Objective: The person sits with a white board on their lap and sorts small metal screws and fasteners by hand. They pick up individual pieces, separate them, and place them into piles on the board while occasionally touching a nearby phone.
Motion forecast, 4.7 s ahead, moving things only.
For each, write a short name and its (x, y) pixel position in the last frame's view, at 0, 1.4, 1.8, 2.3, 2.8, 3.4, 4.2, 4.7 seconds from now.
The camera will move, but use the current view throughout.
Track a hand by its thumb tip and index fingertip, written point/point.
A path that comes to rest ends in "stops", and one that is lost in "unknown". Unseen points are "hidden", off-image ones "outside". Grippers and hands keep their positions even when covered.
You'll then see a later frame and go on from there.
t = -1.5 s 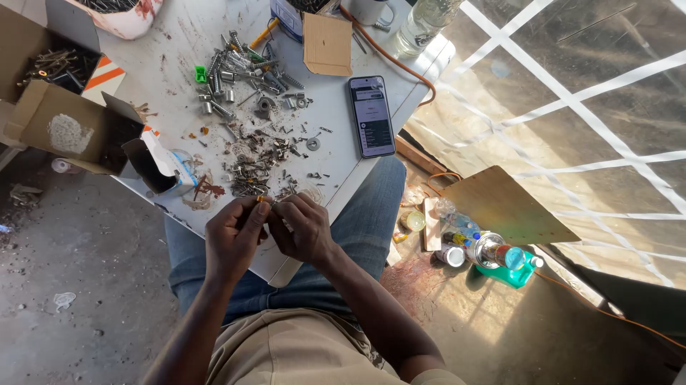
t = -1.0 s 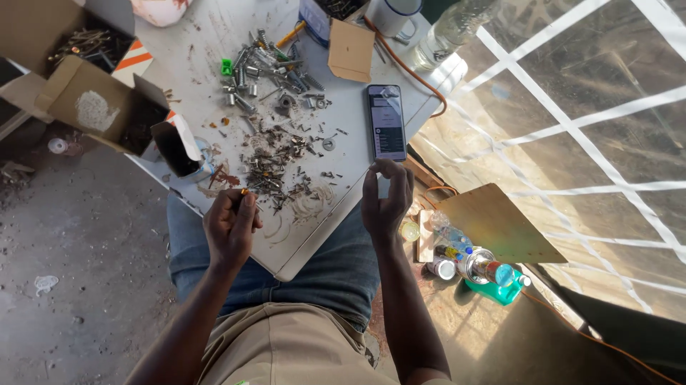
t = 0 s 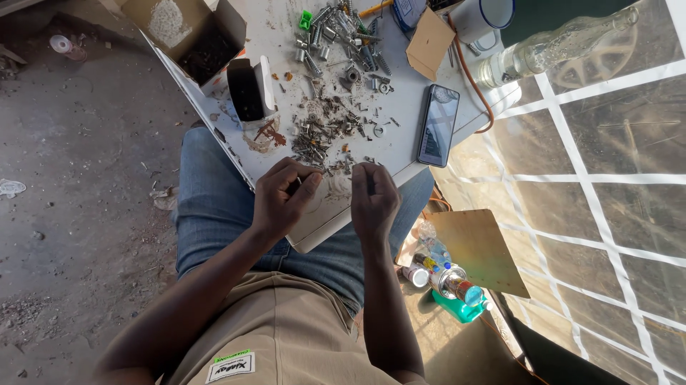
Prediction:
thin metal screw with orange cap: hidden (324, 170) (346, 170) (356, 180) (342, 178) (327, 178) (311, 174) (364, 180)
left hand: (315, 169)/(321, 171) (309, 162)/(320, 167) (295, 157)/(307, 171) (278, 151)/(279, 180) (314, 164)/(319, 176) (278, 149)/(286, 166) (297, 159)/(309, 183) (280, 156)/(283, 178)
right hand: (361, 164)/(355, 167) (339, 176)/(329, 184) (358, 179)/(349, 185) (355, 185)/(350, 192) (357, 186)/(348, 193) (343, 182)/(336, 190) (323, 185)/(312, 189) (367, 195)/(360, 202)

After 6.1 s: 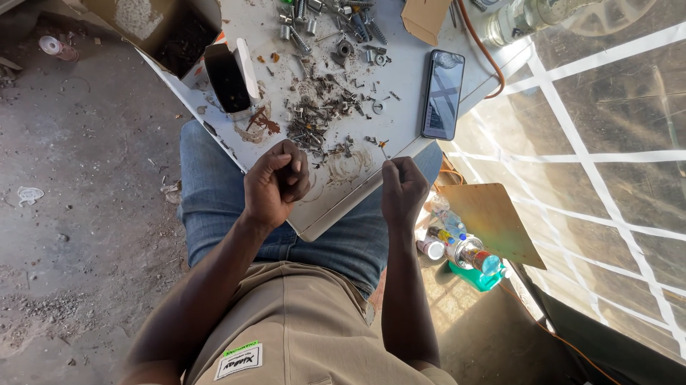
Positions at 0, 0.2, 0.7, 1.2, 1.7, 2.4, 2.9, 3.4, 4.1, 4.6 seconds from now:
thin metal screw with orange cap: (384, 149) (379, 147) (342, 157) (348, 159) (343, 162) (337, 168) (349, 158) (392, 147) (355, 143) (374, 86)
left hand: (291, 158)/(293, 167) (293, 156)/(295, 170) (326, 148)/(333, 162) (323, 124)/(346, 137) (330, 143)/(349, 162) (327, 143)/(330, 174) (317, 154)/(322, 172) (312, 149)/(318, 174) (319, 139)/(334, 158) (301, 143)/(307, 163)
right hand: (388, 164)/(383, 172) (385, 160)/(380, 169) (353, 169)/(346, 182) (357, 172)/(351, 184) (354, 171)/(343, 183) (347, 175)/(339, 186) (359, 175)/(346, 184) (397, 158)/(394, 168) (364, 154)/(358, 165) (383, 98)/(378, 111)

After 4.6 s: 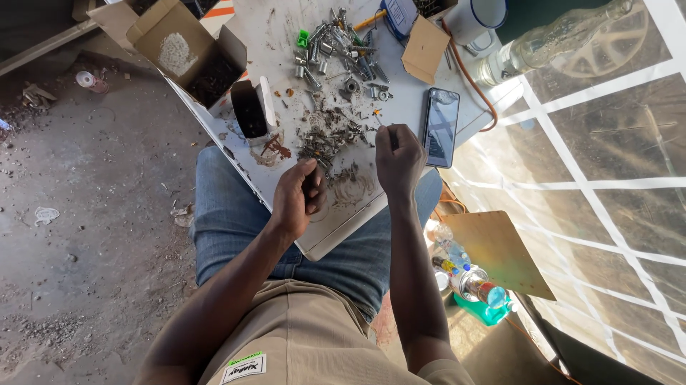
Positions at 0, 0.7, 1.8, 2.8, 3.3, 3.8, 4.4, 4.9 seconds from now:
thin metal screw with orange cap: (378, 117) (352, 112) (323, 167) (378, 131) (369, 143) (355, 159) (364, 161) (350, 164)
left hand: (312, 165)/(317, 183) (312, 158)/(327, 180) (312, 156)/(326, 176) (305, 165)/(307, 194) (324, 149)/(340, 161) (334, 150)/(345, 159) (337, 155)/(348, 161) (343, 158)/(347, 172)
right hand: (386, 127)/(382, 139) (365, 117)/(359, 130) (337, 174)/(331, 187) (386, 138)/(382, 149) (378, 154)/(372, 163) (366, 170)/(360, 180) (373, 173)/(366, 182) (357, 175)/(350, 184)

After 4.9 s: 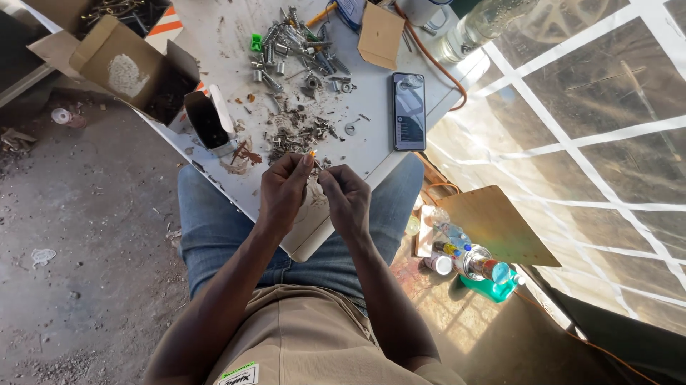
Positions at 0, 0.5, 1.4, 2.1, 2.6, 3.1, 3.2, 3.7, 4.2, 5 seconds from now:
thin metal screw with orange cap: (316, 160) (353, 146) (343, 114) (347, 135) (300, 163) (358, 96) (356, 91) (357, 85) (357, 88) (297, 159)
left hand: (309, 156)/(316, 169) (284, 173)/(292, 179) (288, 169)/(298, 160) (300, 148)/(315, 150) (286, 150)/(301, 175) (281, 159)/(294, 172) (281, 158)/(292, 173) (276, 151)/(295, 173) (280, 150)/(305, 153) (292, 153)/(308, 164)
right hand: (324, 170)/(319, 180) (361, 158)/(354, 167) (353, 122)/(350, 133) (357, 144)/(352, 154) (312, 172)/(308, 179) (367, 101)/(366, 110) (366, 99)/(365, 108) (364, 97)/(364, 105) (366, 96)/(363, 106) (305, 163)/(305, 175)

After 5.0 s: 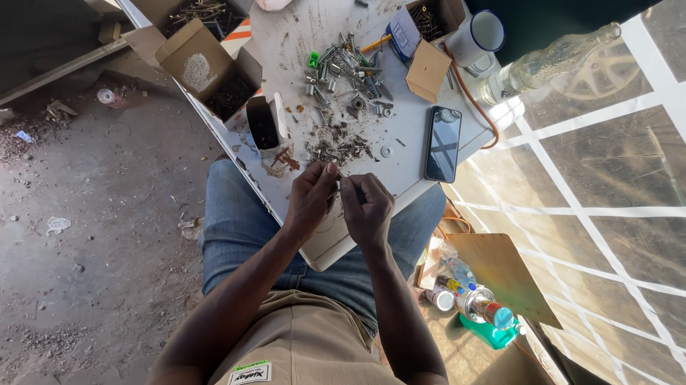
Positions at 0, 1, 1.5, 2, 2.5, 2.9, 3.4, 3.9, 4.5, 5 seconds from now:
thin metal screw with orange cap: (338, 171) (352, 144) (341, 165) (351, 161) (350, 166) (349, 168) (349, 170) (306, 148) (324, 146) (334, 162)
left hand: (333, 165)/(345, 177) (319, 165)/(337, 163) (327, 155)/(340, 166) (335, 165)/(341, 165) (329, 180)/(334, 181) (332, 173)/(339, 181) (339, 170)/(347, 186) (298, 183)/(310, 191) (303, 165)/(320, 170) (327, 164)/(334, 166)
right hand: (347, 176)/(344, 187) (364, 140)/(360, 151) (351, 171)/(349, 181) (362, 170)/(357, 178) (359, 175)/(354, 184) (359, 178)/(355, 188) (362, 180)/(356, 189) (315, 149)/(320, 158) (336, 153)/(333, 164) (343, 165)/(340, 179)

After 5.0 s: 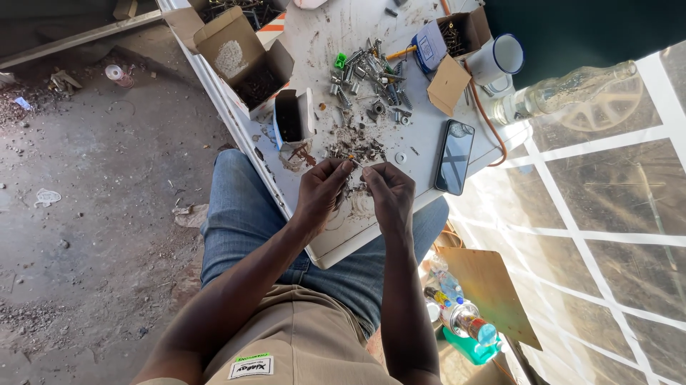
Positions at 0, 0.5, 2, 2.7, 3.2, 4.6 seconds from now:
thin metal screw with orange cap: (356, 161) (356, 163) (384, 172) (345, 176) (368, 158) (353, 179)
left hand: (348, 163)/(354, 166) (348, 170)/(353, 169) (319, 176)/(330, 169) (312, 160)/(326, 182) (309, 160)/(324, 183) (336, 175)/(341, 189)
right hand: (366, 166)/(360, 179) (367, 167)/(362, 179) (393, 178)/(385, 186) (358, 184)/(353, 194) (375, 164)/(366, 174) (365, 186)/(358, 195)

